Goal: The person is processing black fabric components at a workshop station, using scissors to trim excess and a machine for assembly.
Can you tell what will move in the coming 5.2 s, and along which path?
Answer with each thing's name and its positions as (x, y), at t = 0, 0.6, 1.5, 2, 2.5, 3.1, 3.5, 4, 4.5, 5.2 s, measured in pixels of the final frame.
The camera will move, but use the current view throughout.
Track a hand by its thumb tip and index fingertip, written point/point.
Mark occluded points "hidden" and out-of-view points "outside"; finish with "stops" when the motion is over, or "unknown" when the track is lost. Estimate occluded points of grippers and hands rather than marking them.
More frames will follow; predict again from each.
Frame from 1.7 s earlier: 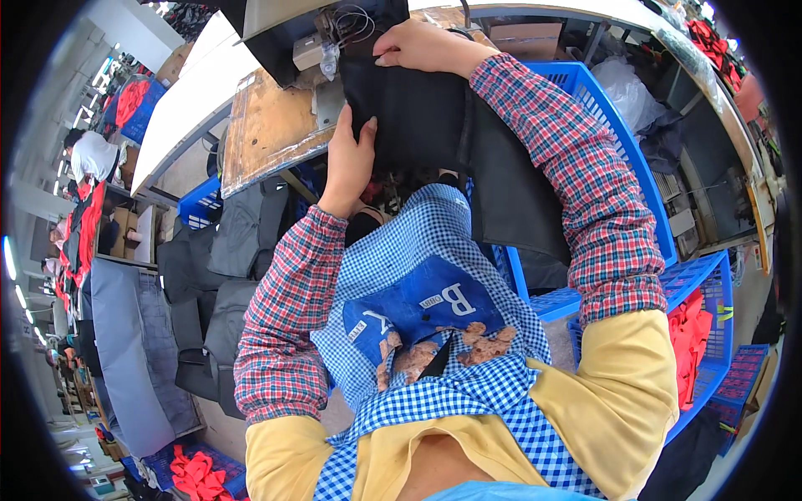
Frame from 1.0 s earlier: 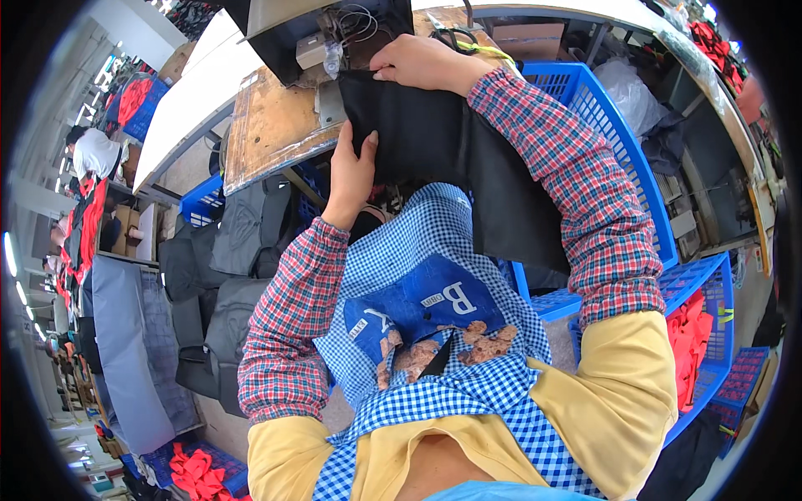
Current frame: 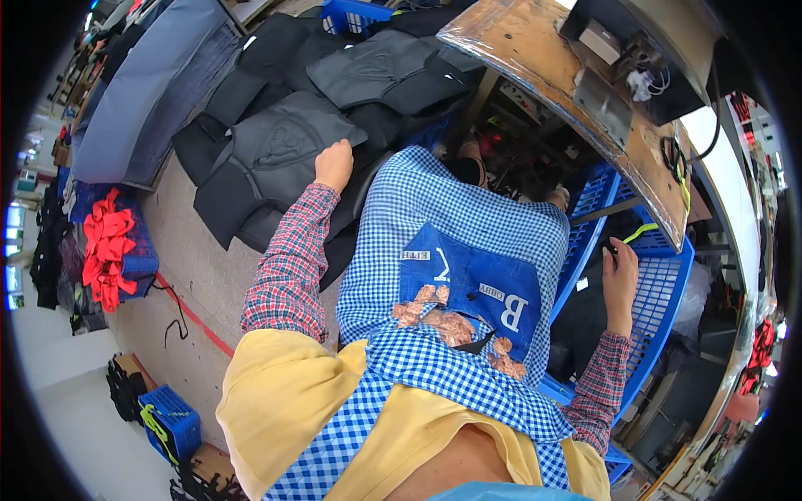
black padded fabric panel: hidden (312, 125) (311, 222) (240, 248) (280, 201) (343, 208) (368, 193) (452, 207) (496, 98) (543, 89)
black padded fabric panel: (278, 150) (394, 208) (481, 219) (447, 208) (430, 191) (494, 260) (510, 278) (528, 300) (532, 240) (526, 211)
left hand: (347, 157)/(342, 150) (495, 284)/(516, 263) (307, 179)/(304, 157) (237, 136)/(222, 151) (225, 88)/(243, 94) (341, 74)/(345, 93) (324, 55)/(332, 26) (496, 110)/(499, 94) (567, 42)/(558, 38) (608, 60)/(603, 53)
right hand: (608, 254)/(614, 240) (521, 240)/(513, 232) (602, 253)/(592, 240) (579, 227)/(568, 215) (522, 175)/(538, 148) (413, 242)/(415, 168) (417, 195)/(398, 173) (575, 171)/(569, 142) (559, 91)/(551, 76) (594, 92)/(589, 78)

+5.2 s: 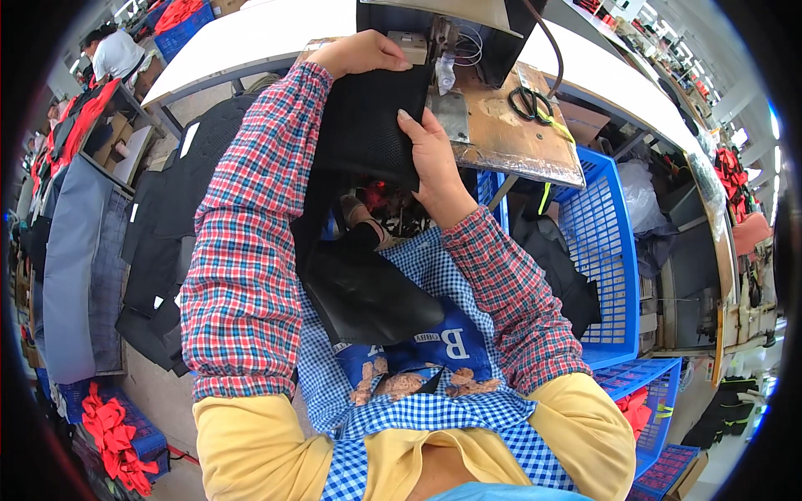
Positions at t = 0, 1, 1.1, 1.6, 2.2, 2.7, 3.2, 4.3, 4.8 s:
black padded fabric panel: (357, 144) (346, 225) (353, 279) (512, 327) (638, 278) (545, 342) (557, 289) (518, 179) (516, 174)
black padded fabric panel: (363, 294) (368, 315) (419, 328) (356, 307) (437, 347) (417, 363) (350, 281) (339, 172) (339, 166)
left hand: (409, 67)/(404, 62) (410, 100)/(389, 100) (388, 146)/(354, 156) (502, 267)/(491, 271) (519, 280)/(514, 290) (507, 332)/(488, 310) (426, 223)/(407, 175) (400, 118)/(388, 93) (402, 112)/(393, 100)
right hand: (403, 114)/(394, 102) (428, 168)/(413, 151) (471, 183)/(457, 159) (641, 211)/(633, 185) (646, 267)/(625, 263) (524, 323)/(516, 299) (525, 178)/(529, 174) (474, 90)/(479, 96) (476, 81)/(480, 88)

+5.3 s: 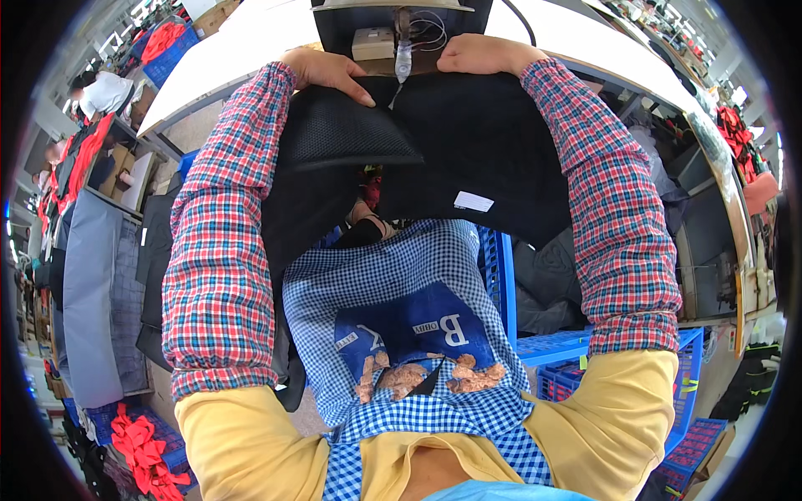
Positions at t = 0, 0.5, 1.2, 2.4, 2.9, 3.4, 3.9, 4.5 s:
black padded fabric panel: (482, 150) (589, 199) (549, 295) stops
black padded fabric panel: (320, 169) (294, 201) (499, 251) (495, 213) (479, 174) (474, 166) (472, 163) (568, 193)
black padded fabric panel: hidden hidden (296, 280) (307, 191) (325, 166) (324, 160) (329, 157) (295, 166)
left hand: (369, 104)/(365, 94) (343, 111)/(342, 103) (397, 198)/(406, 183) (370, 121)/(348, 127) (362, 92)/(360, 90) (357, 81)/(361, 81) (360, 78)/(360, 77) (324, 87)/(317, 90)
right hand: (438, 62)/(448, 67) (605, 76)/(611, 75) (603, 143)/(587, 112) (465, 108)/(482, 109) (451, 80)/(461, 84) (446, 68)/(457, 74) (450, 64)/(456, 71) (562, 95)/(570, 96)

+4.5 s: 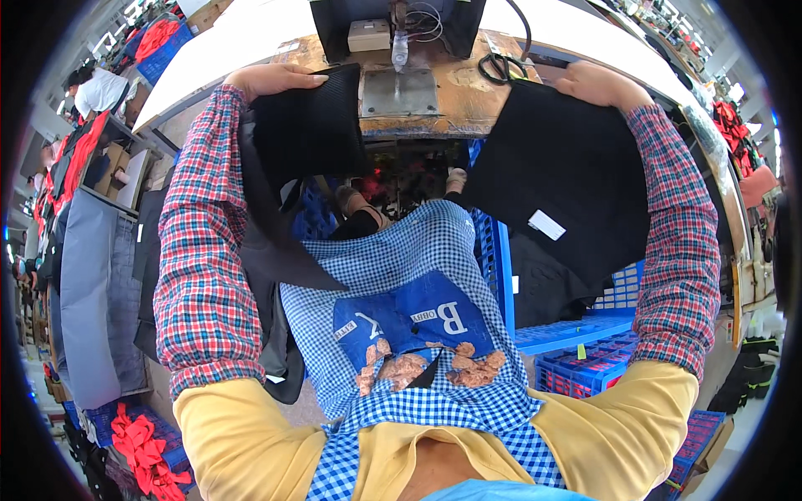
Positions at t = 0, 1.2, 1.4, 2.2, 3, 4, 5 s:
black-handled scissors with yellow-green ribbon: (500, 66) (500, 66) (500, 66) (500, 66) (522, 153) (500, 168) (507, 172)
black padded fabric panel: (564, 182) (566, 268) stops
black padded fabric panel: (291, 157) (348, 271) (378, 256) (393, 257) (398, 259) stops
left hand: (320, 77)/(313, 82) (314, 92)/(367, 110) (335, 153)/(367, 150) (380, 203)/(387, 185) (390, 199)/(396, 192) (390, 201)/(392, 188) (398, 201)/(396, 182)
right hand: (558, 84)/(566, 86) (496, 196)/(484, 194) (526, 204)/(516, 195) (470, 105)/(469, 104) (513, 176)/(503, 130) (508, 206)/(488, 149) (507, 200)/(495, 156)

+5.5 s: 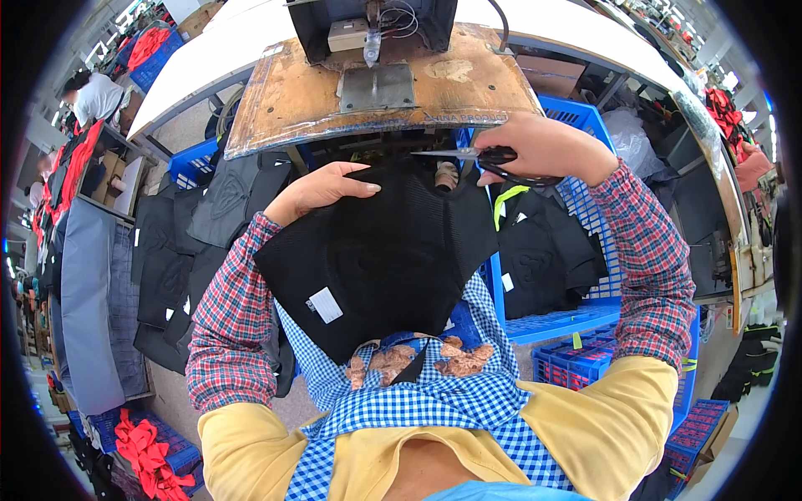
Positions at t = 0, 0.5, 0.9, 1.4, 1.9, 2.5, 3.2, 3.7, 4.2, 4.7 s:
black-handled scissors with yellow-green ribbon: (486, 157) (497, 70) (489, 67) (489, 67) (489, 67) (489, 67) (489, 67) (489, 67) (482, 60) (482, 55)
black padded fabric panel: (380, 250) (380, 250) (377, 230) (406, 216) (408, 199) (415, 175) (414, 178) (542, 197) (557, 230) (557, 230)
left hand: (374, 190)/(378, 180) (375, 186)/(381, 182) (353, 156)/(365, 148) (377, 105)/(383, 112) (350, 98)/(361, 104) (352, 89)/(360, 92) (347, 94)/(355, 98) (330, 174)/(321, 186) (304, 489)/(319, 456) (273, 481)/(300, 491)
right hand: (493, 171)/(483, 147) (498, 75)/(499, 61) (401, 149)/(413, 148) (414, 134)/(418, 129) (410, 108)/(416, 104) (404, 82)/(411, 77) (400, 86)/(406, 78) (572, 107)/(577, 101) (480, 81)/(484, 77) (424, 124)/(415, 126)

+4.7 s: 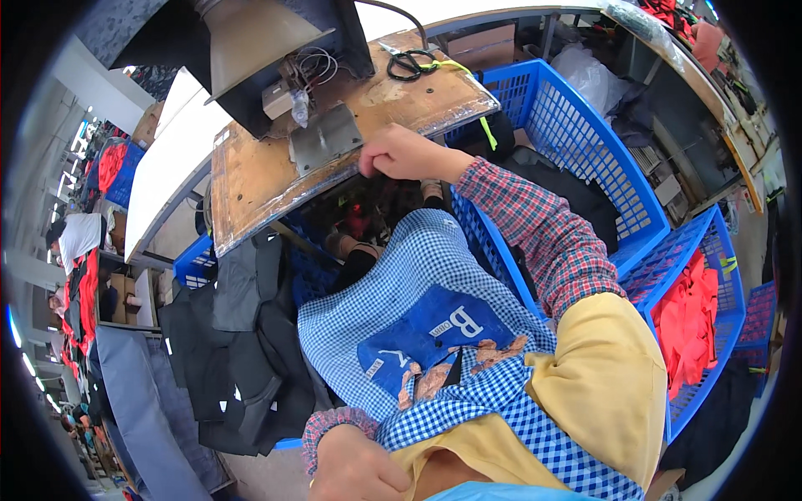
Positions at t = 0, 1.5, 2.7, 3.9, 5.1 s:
black padded fabric panel: (257, 376) (248, 327) (226, 350) (331, 340) (284, 218)
left hand: outside (240, 400)/(225, 403) (179, 396)/(177, 377) (299, 323)/(283, 306) (276, 149)/(275, 136)
right hand: (375, 159)/(368, 163) (421, 219)/(416, 217) (328, 334)/(320, 308) (343, 254)/(336, 267) (299, 177)/(292, 165)

